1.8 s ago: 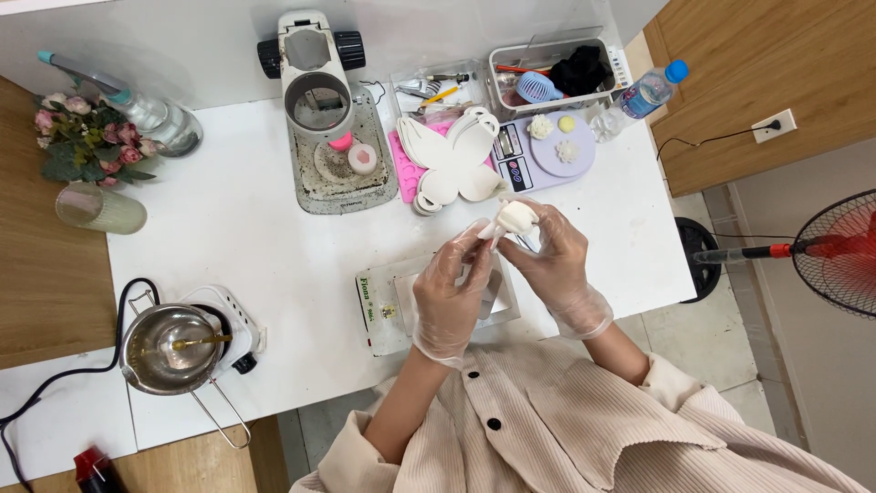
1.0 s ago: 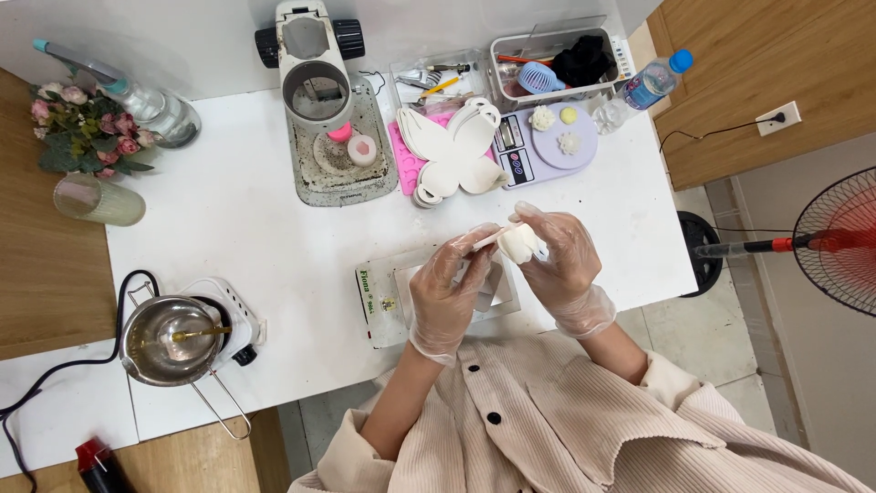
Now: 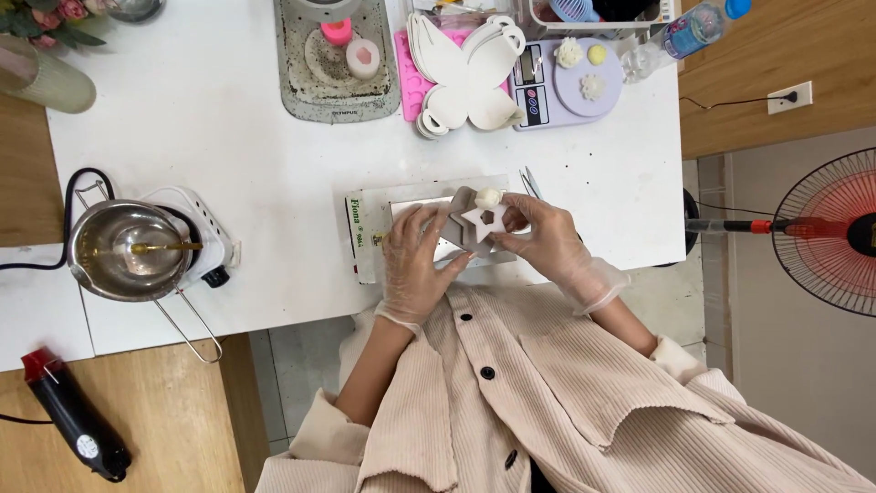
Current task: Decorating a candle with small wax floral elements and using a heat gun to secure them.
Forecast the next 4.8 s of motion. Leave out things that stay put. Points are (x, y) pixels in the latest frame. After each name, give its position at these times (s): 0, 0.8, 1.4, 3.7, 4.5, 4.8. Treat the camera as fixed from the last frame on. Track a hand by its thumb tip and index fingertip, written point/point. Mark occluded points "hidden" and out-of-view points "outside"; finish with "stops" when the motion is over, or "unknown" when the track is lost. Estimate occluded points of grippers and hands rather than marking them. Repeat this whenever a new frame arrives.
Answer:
right hand: (495, 240)/(502, 197) (487, 244)/(493, 202) (490, 243)/(494, 200) (524, 207)/(515, 163) (577, 125)/(597, 96) (563, 122)/(594, 93)

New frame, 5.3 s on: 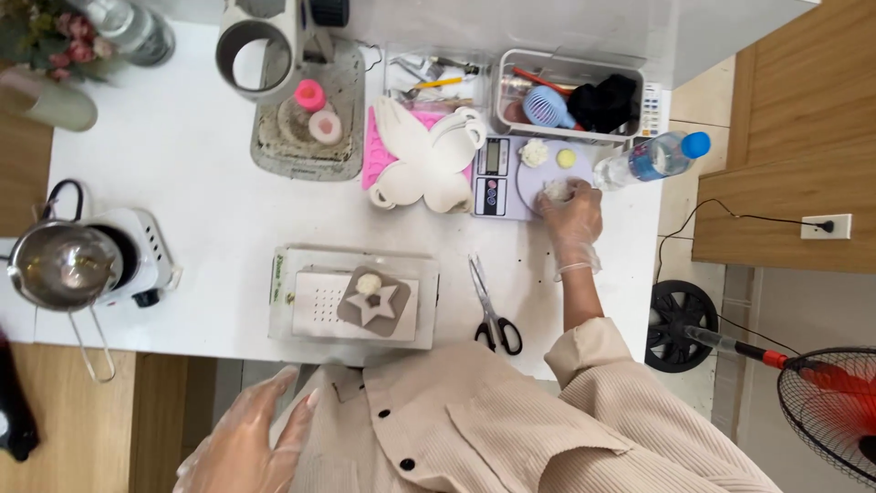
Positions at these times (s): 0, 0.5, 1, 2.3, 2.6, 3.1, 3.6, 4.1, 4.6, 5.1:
translucent white wax flower: (557, 192) (435, 294) (387, 309) (403, 298) (405, 298) (409, 289) (408, 284) (418, 288) (545, 242) (573, 186)
steel melting pot with wire handle: (63, 266) (63, 266) (63, 266) (63, 266) (63, 266) (63, 266) (63, 266) (63, 266) (90, 279) (188, 287)
left hand: (308, 398)/(284, 380) (312, 386)/(299, 355) (284, 397)/(282, 370) (289, 407)/(289, 379) (288, 407)/(289, 378) (255, 400)/(262, 375) (64, 350)/(72, 355) (131, 328)/(159, 324) (145, 322)/(151, 347) (252, 364)/(263, 387)
right hand: (541, 200)/(573, 185) (455, 307)/(474, 252) (417, 323)/(425, 263) (414, 309)/(446, 262) (415, 307)/(445, 261) (415, 313)/(451, 255) (412, 318)/(434, 260) (420, 312)/(439, 271) (534, 253)/(562, 231) (549, 193)/(587, 178)

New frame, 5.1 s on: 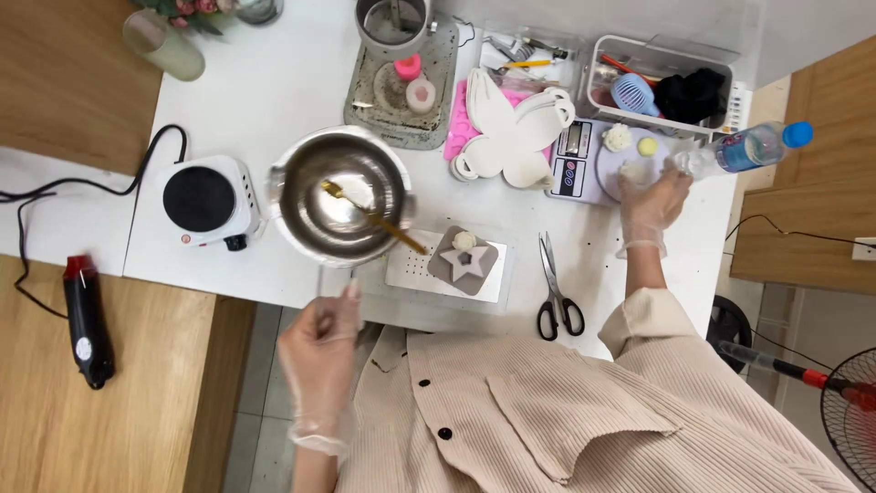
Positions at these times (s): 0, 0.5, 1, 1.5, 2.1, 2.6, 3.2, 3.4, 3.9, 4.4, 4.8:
steel melting pot with wire handle: (341, 196) (473, 192) (473, 203) (468, 200) (257, 176) (188, 209) (192, 191) stops
long gold spoon: (375, 218) (489, 215) (517, 223) (519, 237) (529, 264) (521, 264) (523, 264) (522, 261) (520, 250) (521, 245) (522, 261)
left hand: (354, 290)/(357, 315) (445, 285)/(432, 307) (436, 288)/(416, 310) (434, 280)/(412, 301) (277, 248)/(275, 271) (219, 259)/(219, 278) (224, 241)/(219, 261) (211, 245)/(188, 259) (172, 247)/(129, 252) (183, 248)/(146, 252) (190, 244)/(154, 248)
right hand: (610, 180)/(648, 169) (506, 248)/(519, 224) (572, 245)/(548, 241) (590, 245)/(557, 249) (590, 272)/(564, 277) (581, 269)/(559, 275) (582, 270)/(557, 275) (581, 268)/(556, 274) (576, 259)/(551, 263) (576, 255)/(552, 260) (574, 267)/(553, 272)

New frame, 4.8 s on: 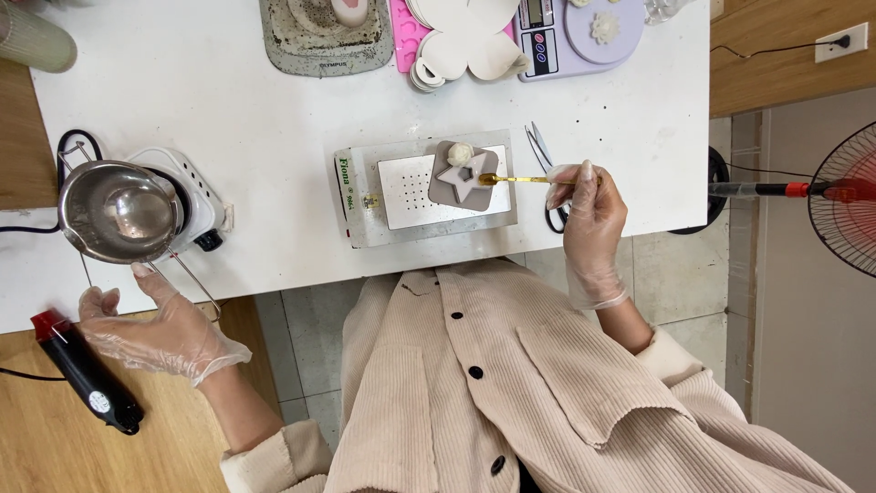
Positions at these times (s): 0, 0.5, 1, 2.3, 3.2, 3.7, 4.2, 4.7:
translucent white wax flower: (604, 27) (604, 27) (604, 27) (511, 155) (471, 175) (475, 174) (464, 179) (464, 179)
long gold spoon: (527, 179) (525, 162) (499, 199) (157, 296) (164, 281) (173, 280) (157, 254) (125, 222)
left hand: (143, 276)/(103, 294) (147, 274)/(109, 293) (499, 250)/(499, 216) (192, 295)/(228, 281) (196, 279)/(238, 269) (203, 280)/(240, 269) (160, 251)/(197, 243) (124, 249)/(198, 224)
right hand: (585, 169)/(560, 181) (582, 156)/(557, 167) (586, 209)/(548, 213) (508, 170)/(521, 126) (469, 199)/(478, 170) (473, 201)/(478, 172) (473, 197)/(488, 154) (501, 195)/(501, 172)

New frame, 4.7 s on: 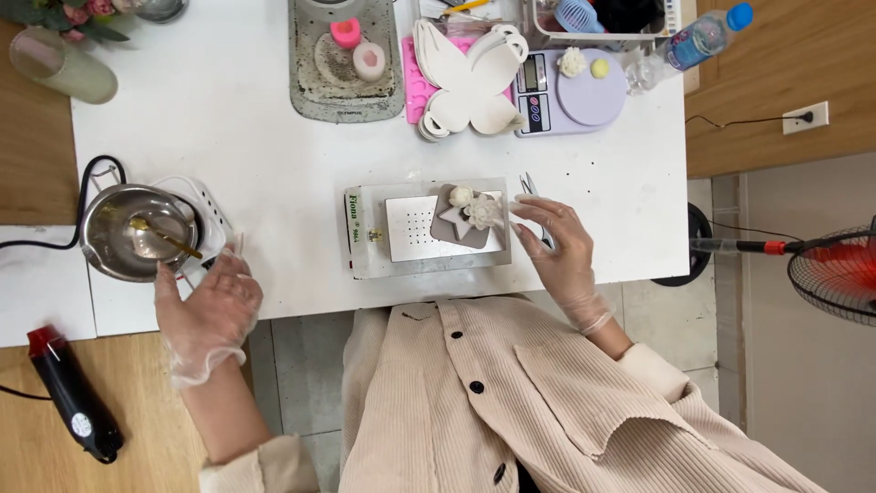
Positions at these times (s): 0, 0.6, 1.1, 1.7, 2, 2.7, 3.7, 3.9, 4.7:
left hand: (156, 267)/(226, 247) (451, 264)/(408, 217) (468, 254)/(427, 201) (470, 248)/(425, 197) stops
right hand: (515, 232)/(516, 211) (506, 204)/(509, 176) (505, 215)/(506, 188) (505, 222)/(508, 213) (500, 216)/(503, 211) (481, 217)/(484, 208) stops

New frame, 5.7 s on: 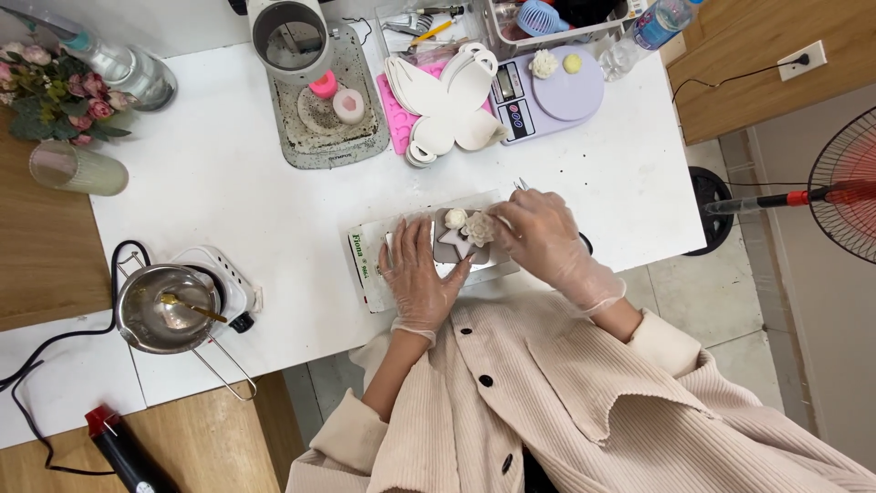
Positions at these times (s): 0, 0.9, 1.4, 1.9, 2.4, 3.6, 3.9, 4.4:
translucent white wax flower: (479, 229) (483, 228) (483, 228) (483, 228) (478, 223) (468, 206) (466, 206) (460, 209)
left hand: (472, 260)/(427, 220) (471, 261)/(442, 226) (472, 261)/(444, 229) (471, 263)/(446, 231) (468, 264)/(445, 241) (458, 256)/(411, 205) (452, 254)/(433, 200) (450, 256)/(436, 204)
right hand: (491, 226)/(496, 215) (484, 260)/(479, 207) (487, 257)/(478, 210) (490, 251)/(486, 207) (488, 244)/(485, 212) (480, 248)/(478, 201) (477, 242)/(476, 201) (486, 240)/(470, 201)

